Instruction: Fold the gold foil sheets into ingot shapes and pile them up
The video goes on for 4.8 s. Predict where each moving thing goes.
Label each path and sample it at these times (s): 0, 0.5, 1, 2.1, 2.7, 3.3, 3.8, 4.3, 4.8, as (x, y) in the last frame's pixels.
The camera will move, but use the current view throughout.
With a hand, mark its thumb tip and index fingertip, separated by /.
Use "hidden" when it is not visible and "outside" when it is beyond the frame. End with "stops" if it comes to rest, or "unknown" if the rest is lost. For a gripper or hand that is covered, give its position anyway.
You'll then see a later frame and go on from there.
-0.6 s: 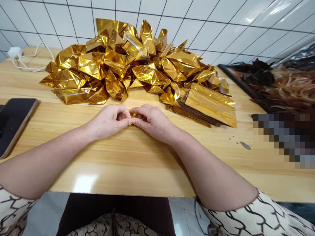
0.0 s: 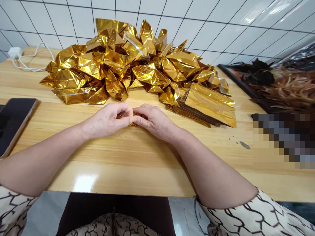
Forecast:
gold foil ingot: (133, 119) (127, 118) (126, 118) (127, 119) (128, 119) (127, 116) (126, 113) (128, 115) (126, 112)
left hand: (136, 118)/(128, 122) (124, 112)/(121, 117) (115, 111)/(121, 116) (122, 120)/(124, 119) (116, 121)/(113, 121) (118, 120)/(114, 120) (115, 111)/(113, 116) (115, 115)/(118, 117) (123, 117)/(117, 119)
right hand: (126, 116)/(128, 119) (128, 113)/(129, 120) (133, 116)/(126, 113) (132, 124)/(125, 117) (137, 126)/(138, 123) (134, 119)/(137, 122) (139, 113)/(142, 121) (137, 117)/(137, 119) (126, 118)/(131, 122)

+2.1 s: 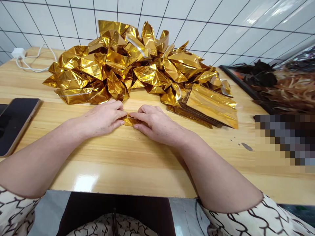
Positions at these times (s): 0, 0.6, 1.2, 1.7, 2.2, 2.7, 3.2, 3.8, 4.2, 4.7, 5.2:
gold foil ingot: (128, 120) (129, 120) (128, 116) (128, 113) (129, 115) (127, 113) (128, 115) (132, 115) (130, 114) (135, 114) (127, 114)
left hand: (123, 121)/(125, 120) (117, 121)/(114, 122) (120, 121)/(115, 121) (116, 111)/(115, 116) (116, 115)/(120, 118) (124, 117)/(118, 119) (117, 117)/(110, 117) (123, 121)/(123, 127) (124, 120)/(125, 126) (132, 135)/(135, 120) (121, 140)/(108, 134)
right hand: (133, 124)/(126, 117) (138, 126)/(139, 123) (135, 120)/(138, 123) (140, 114)/(143, 121) (138, 117)/(138, 120) (127, 118)/(132, 122) (138, 120)/(146, 122) (144, 121)/(151, 122) (133, 115)/(139, 120) (135, 118)/(142, 121) (137, 119)/(144, 121)

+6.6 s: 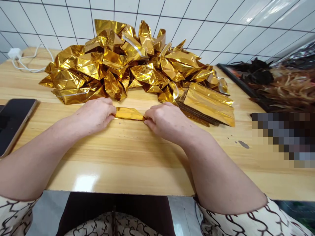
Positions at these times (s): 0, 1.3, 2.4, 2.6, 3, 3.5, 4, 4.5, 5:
left hand: (112, 115)/(113, 117) (111, 108)/(108, 112) (112, 106)/(112, 110) (114, 107)/(113, 112) (116, 106)/(114, 112) (118, 104)/(115, 111) (118, 103)/(115, 113) (117, 105)/(115, 115) (117, 103)/(112, 114)
right hand: (146, 119)/(147, 125) (144, 110)/(143, 117) (137, 109)/(134, 113) (136, 109)/(135, 119) (136, 108)/(133, 113) (136, 107)/(133, 114) (138, 108)/(134, 112) (136, 111)/(132, 115) (140, 109)/(133, 110)

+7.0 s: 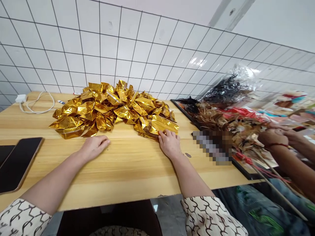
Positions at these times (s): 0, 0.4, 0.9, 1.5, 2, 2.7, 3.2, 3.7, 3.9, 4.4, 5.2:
gold foil sheet: (165, 125) (164, 125) (165, 126) (145, 122) (112, 134) (117, 133) (115, 145) (117, 144) (118, 144) (114, 142) (114, 143)
left hand: (109, 141)/(107, 146) (108, 141)/(107, 143) (108, 142)/(108, 143) (108, 133)/(107, 142) (104, 129)/(105, 135) (102, 134)/(104, 134) (103, 147)/(100, 151) (106, 146)/(110, 142) (117, 159)/(119, 147) (118, 169)/(119, 145) (106, 149)/(106, 144)
right hand: (159, 135)/(156, 132) (159, 134)/(155, 134) (162, 133)/(158, 134) (145, 128)/(143, 130) (128, 129)/(128, 129) (133, 130)/(129, 133) (125, 143)/(132, 147) (127, 144)/(127, 144) (127, 144)/(126, 142) (111, 163)/(108, 144) (121, 150)/(122, 151)

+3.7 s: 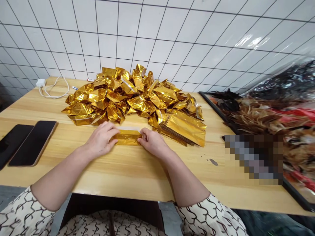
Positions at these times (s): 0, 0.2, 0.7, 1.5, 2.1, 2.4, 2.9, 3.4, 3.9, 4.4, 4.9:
left hand: (116, 138)/(120, 134) (126, 153)/(130, 140) (127, 163)/(130, 138) (116, 141)/(117, 136) (123, 143)/(122, 147) (122, 141)/(124, 144) (110, 134)/(113, 136) (126, 146)/(130, 139) (127, 152)/(131, 140) (119, 139)/(119, 140) (117, 138)/(116, 139)
right hand: (139, 139)/(139, 138) (139, 139)/(138, 137) (120, 155)/(118, 136) (132, 144)/(133, 145) (129, 139)/(129, 139) (124, 140)/(121, 140) (134, 137)/(130, 135) (134, 137)/(130, 135) (128, 142)/(122, 138) (133, 139)/(129, 139) (132, 139)/(128, 139)

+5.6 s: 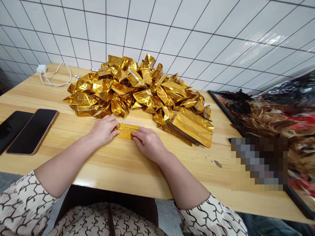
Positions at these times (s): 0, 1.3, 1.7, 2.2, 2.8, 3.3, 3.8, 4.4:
left hand: (117, 130)/(117, 130) (123, 134)/(126, 137) (125, 132)/(123, 135) (127, 132)/(122, 134) (115, 130)/(111, 130) (117, 134)/(125, 138) (119, 132)/(126, 136) (124, 132)/(124, 133)
right hand: (133, 136)/(129, 136) (132, 133)/(132, 131) (131, 133)/(130, 130) (131, 133)/(130, 131) (138, 133)/(136, 130) (140, 132)/(137, 130) (131, 136)/(123, 132) (139, 132)/(133, 132)

